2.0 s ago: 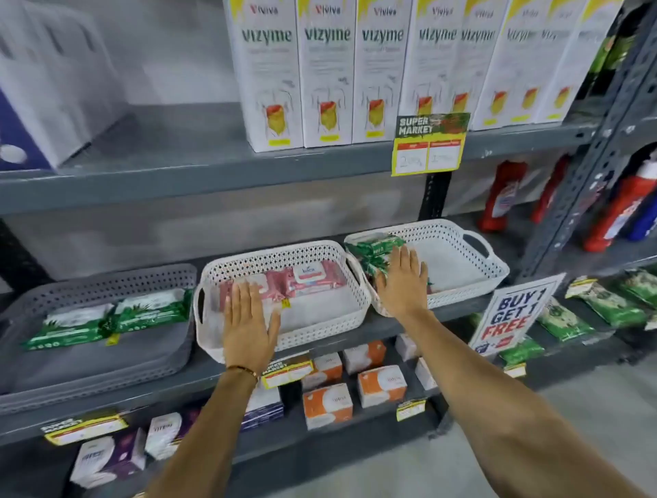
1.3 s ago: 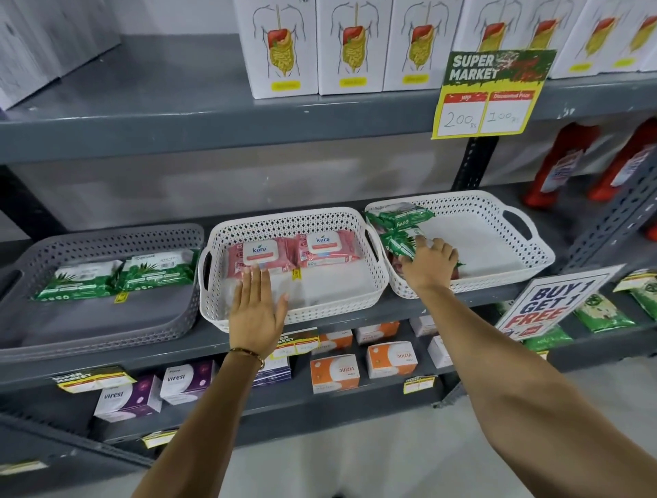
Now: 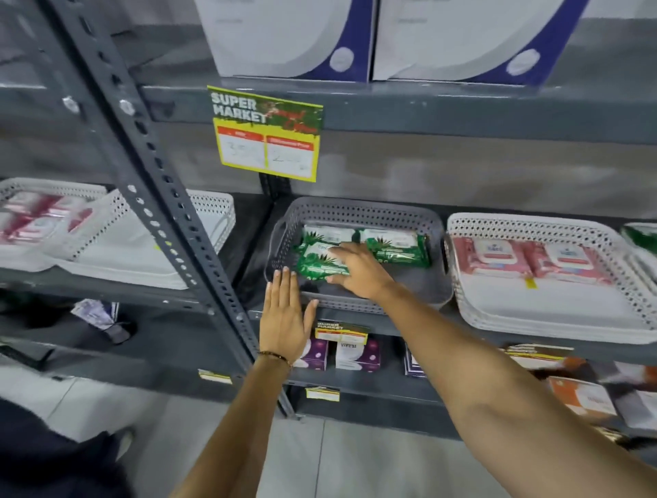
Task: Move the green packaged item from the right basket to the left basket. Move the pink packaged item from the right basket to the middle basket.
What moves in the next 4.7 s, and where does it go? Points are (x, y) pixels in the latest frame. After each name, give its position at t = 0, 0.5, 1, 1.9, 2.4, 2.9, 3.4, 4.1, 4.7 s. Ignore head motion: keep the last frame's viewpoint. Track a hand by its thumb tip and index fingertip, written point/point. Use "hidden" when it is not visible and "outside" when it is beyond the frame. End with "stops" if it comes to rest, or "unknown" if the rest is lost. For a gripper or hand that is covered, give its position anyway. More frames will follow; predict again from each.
green wipes pack: (643, 238) (643, 238) (643, 238) outside outside (522, 206) (389, 254) (397, 281) (397, 281)
left hand: (314, 294)/(290, 278) (335, 296)/(308, 281) (498, 307)/(453, 290) (494, 302)/(456, 284) (499, 303)/(458, 283) (427, 307)/(384, 278) (342, 292)/(315, 264) (409, 300)/(381, 278) (580, 325)/(523, 300)
right hand: (328, 279)/(332, 247) (346, 260)/(346, 241) (575, 250)/(572, 228) outside outside (549, 243)/(541, 214) (403, 270)/(381, 249) (457, 243)/(442, 232) outside

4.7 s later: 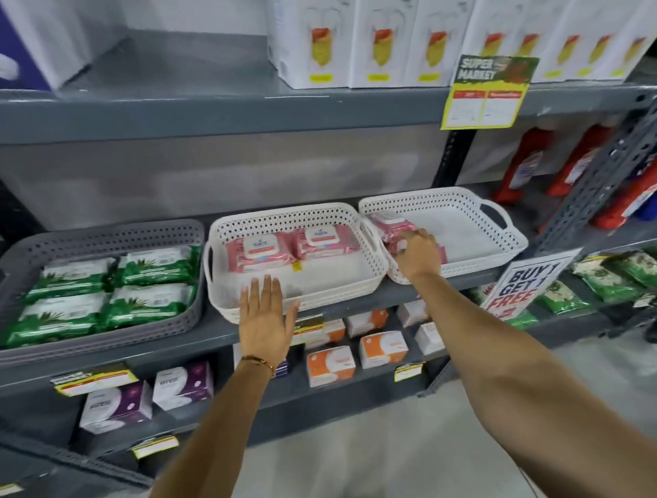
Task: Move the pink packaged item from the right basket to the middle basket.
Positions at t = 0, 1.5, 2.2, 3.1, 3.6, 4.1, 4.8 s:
pink Kara wipes pack: (424, 252) (392, 225) (277, 281) (268, 283) (268, 283) (275, 280) (274, 279)
pink Kara wipes pack: (391, 225) (391, 225) (391, 225) (397, 218) (339, 241) (333, 267) (330, 268)
left hand: (296, 296)/(273, 285) (289, 296)/(269, 287) (269, 297)/(243, 291) (361, 273)/(335, 265) (339, 280)/(310, 266) (286, 283)/(284, 254) (275, 286)/(272, 263)
right hand: (402, 254)/(401, 238) (401, 224)/(413, 206) (274, 271)/(274, 240) (390, 226)/(408, 214) (356, 250)/(340, 214) (341, 260)/(338, 240) (332, 264)/(345, 262)

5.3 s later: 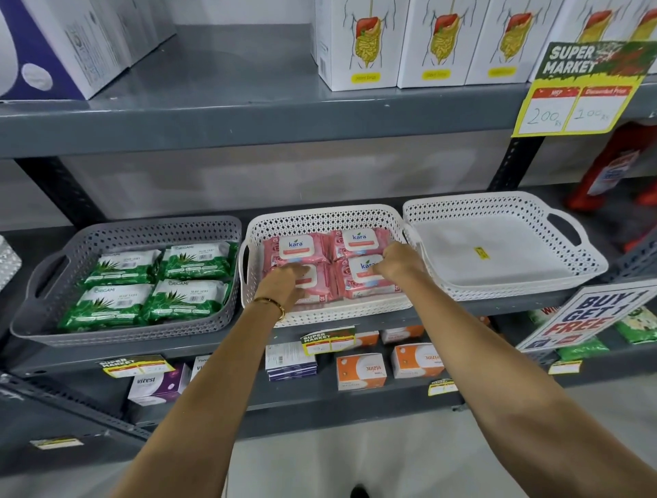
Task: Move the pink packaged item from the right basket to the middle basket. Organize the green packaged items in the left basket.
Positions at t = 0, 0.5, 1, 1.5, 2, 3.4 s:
green wipes pack: (108, 307) (108, 307) (108, 307) (108, 307) (119, 302) (121, 303)
green wipes pack: (186, 300) (186, 300) (186, 300) (186, 300) (189, 297) (202, 299)
left hand: (304, 291)/(308, 267) (319, 246)/(295, 227) (322, 250)/(300, 232) (235, 231)/(223, 211) (124, 314)/(127, 276) (146, 266)/(134, 242)
right hand: (367, 270)/(380, 266) (345, 246)/(351, 222) (343, 250)/(347, 227) (290, 231)/(300, 213) (164, 315)/(186, 274) (163, 271)/(185, 246)

